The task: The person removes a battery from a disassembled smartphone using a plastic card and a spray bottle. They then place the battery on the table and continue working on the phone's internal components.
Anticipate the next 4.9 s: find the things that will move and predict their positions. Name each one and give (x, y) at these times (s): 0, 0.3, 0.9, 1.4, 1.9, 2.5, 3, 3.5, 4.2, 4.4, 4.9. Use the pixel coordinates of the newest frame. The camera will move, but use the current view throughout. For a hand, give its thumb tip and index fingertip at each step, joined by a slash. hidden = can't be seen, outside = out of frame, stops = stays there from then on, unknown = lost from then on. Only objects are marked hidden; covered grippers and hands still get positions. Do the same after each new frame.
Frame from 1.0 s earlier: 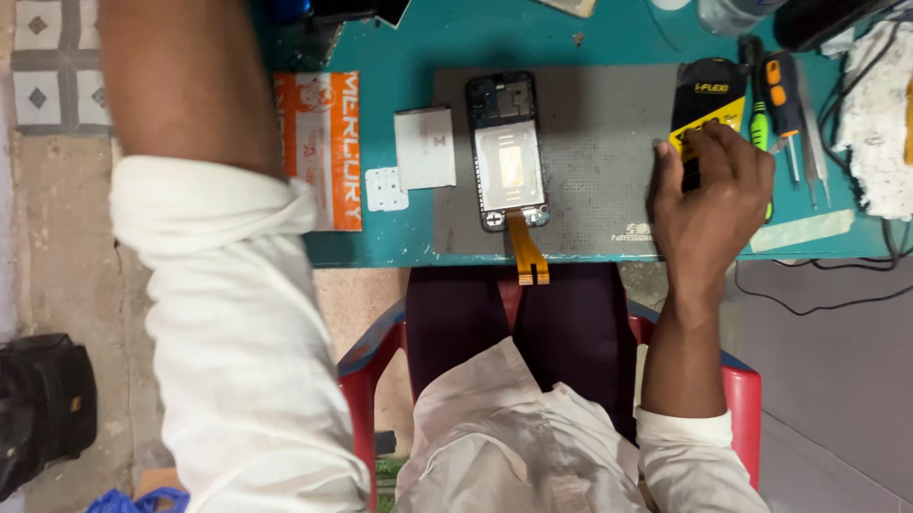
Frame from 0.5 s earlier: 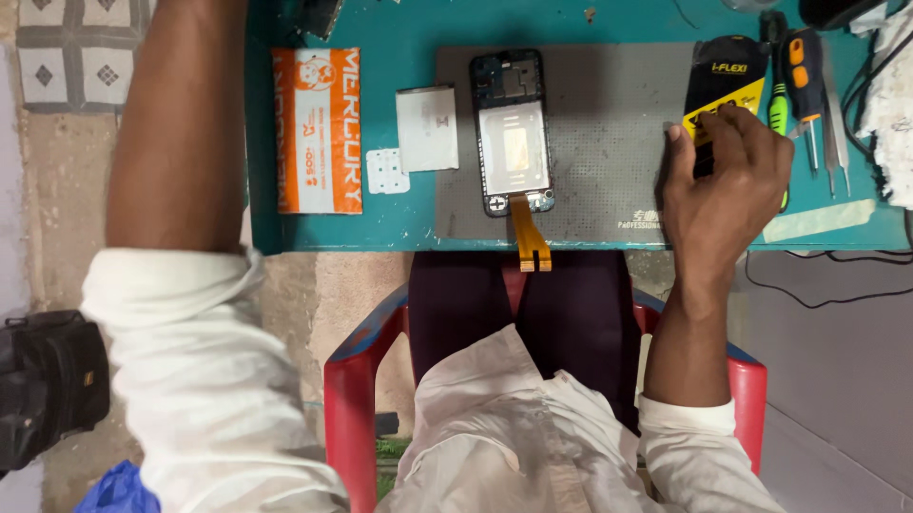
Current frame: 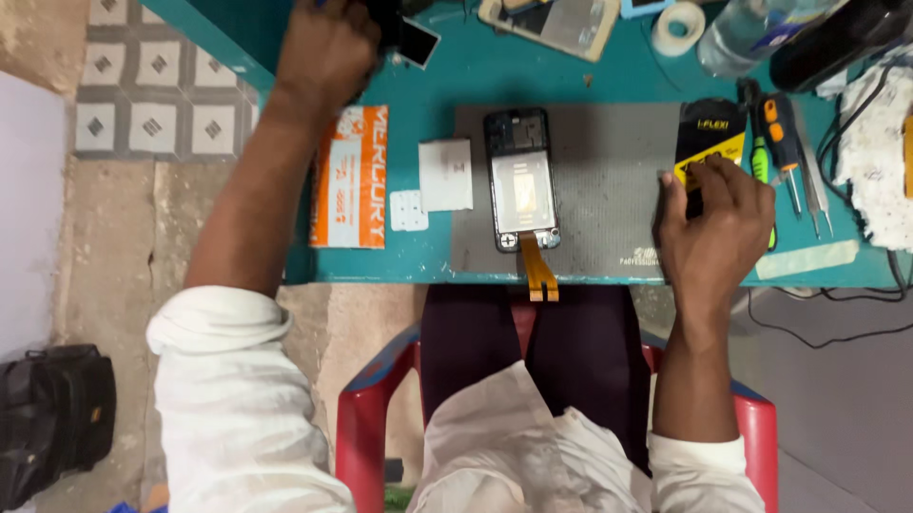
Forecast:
opened smartphone with orange flex cable: (522, 181) (522, 181) (522, 181) (522, 181) (521, 194) (510, 205) (508, 213) (500, 204) (483, 206) (483, 210) (494, 217)
metal tweezers: (813, 174) (813, 174) (813, 174) (813, 174) (813, 174) (813, 174) (813, 174) (813, 174) (741, 294) (717, 333) (647, 449)
left hand: (364, 47)/(362, 41) (351, 56)/(346, 34) (398, 87)/(411, 56) (501, 191)/(491, 159) (508, 230)/(489, 192) (450, 201)/(516, 183) (440, 197)/(515, 196) (475, 231)/(509, 200) (457, 227)/(498, 176) (451, 228)/(504, 181) (454, 238)/(507, 196)
right hand: (671, 186)/(695, 174) (670, 188)/(697, 177) (689, 167)/(706, 142) (590, 180)/(588, 156) (540, 227)/(556, 193) (548, 243)/(558, 187) (573, 254)/(564, 194) (579, 241)/(577, 206) (785, 197)/(799, 199) (731, 222)/(752, 224) (610, 307)/(631, 296)

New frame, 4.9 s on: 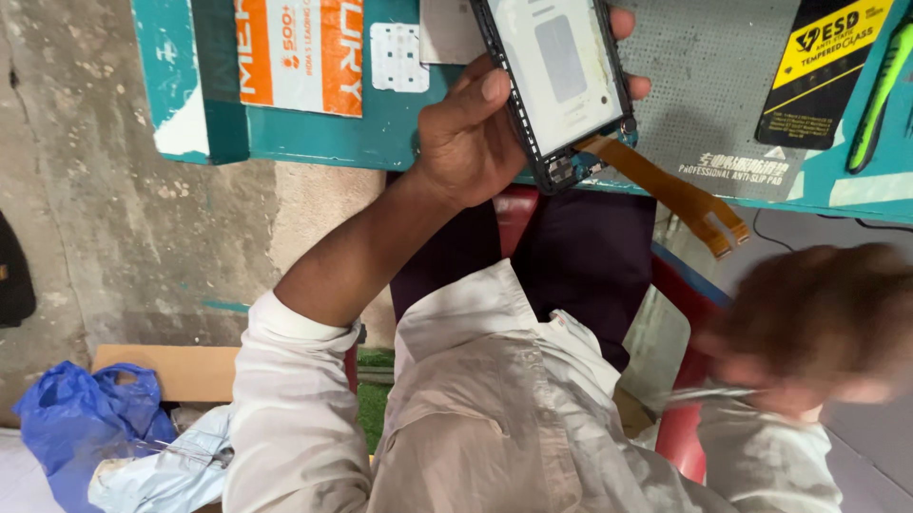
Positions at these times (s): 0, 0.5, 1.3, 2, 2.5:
opened smartphone with orange flex cable: (551, 54) (571, 75) (592, 111) (590, 112) (607, 71)
metal tweezers: (720, 393) (838, 284) (807, 226) (771, 227) (764, 222)
left hand: (496, 87)/(583, 16) (524, 121)/(601, 41) (567, 181)/(610, 82) (557, 173)/(610, 100) (565, 100)/(639, 44)
right hand: (718, 217)/(735, 199) (686, 220)/(732, 222) (721, 189)/(729, 210) (704, 200)/(707, 220) (677, 186)/(685, 180)

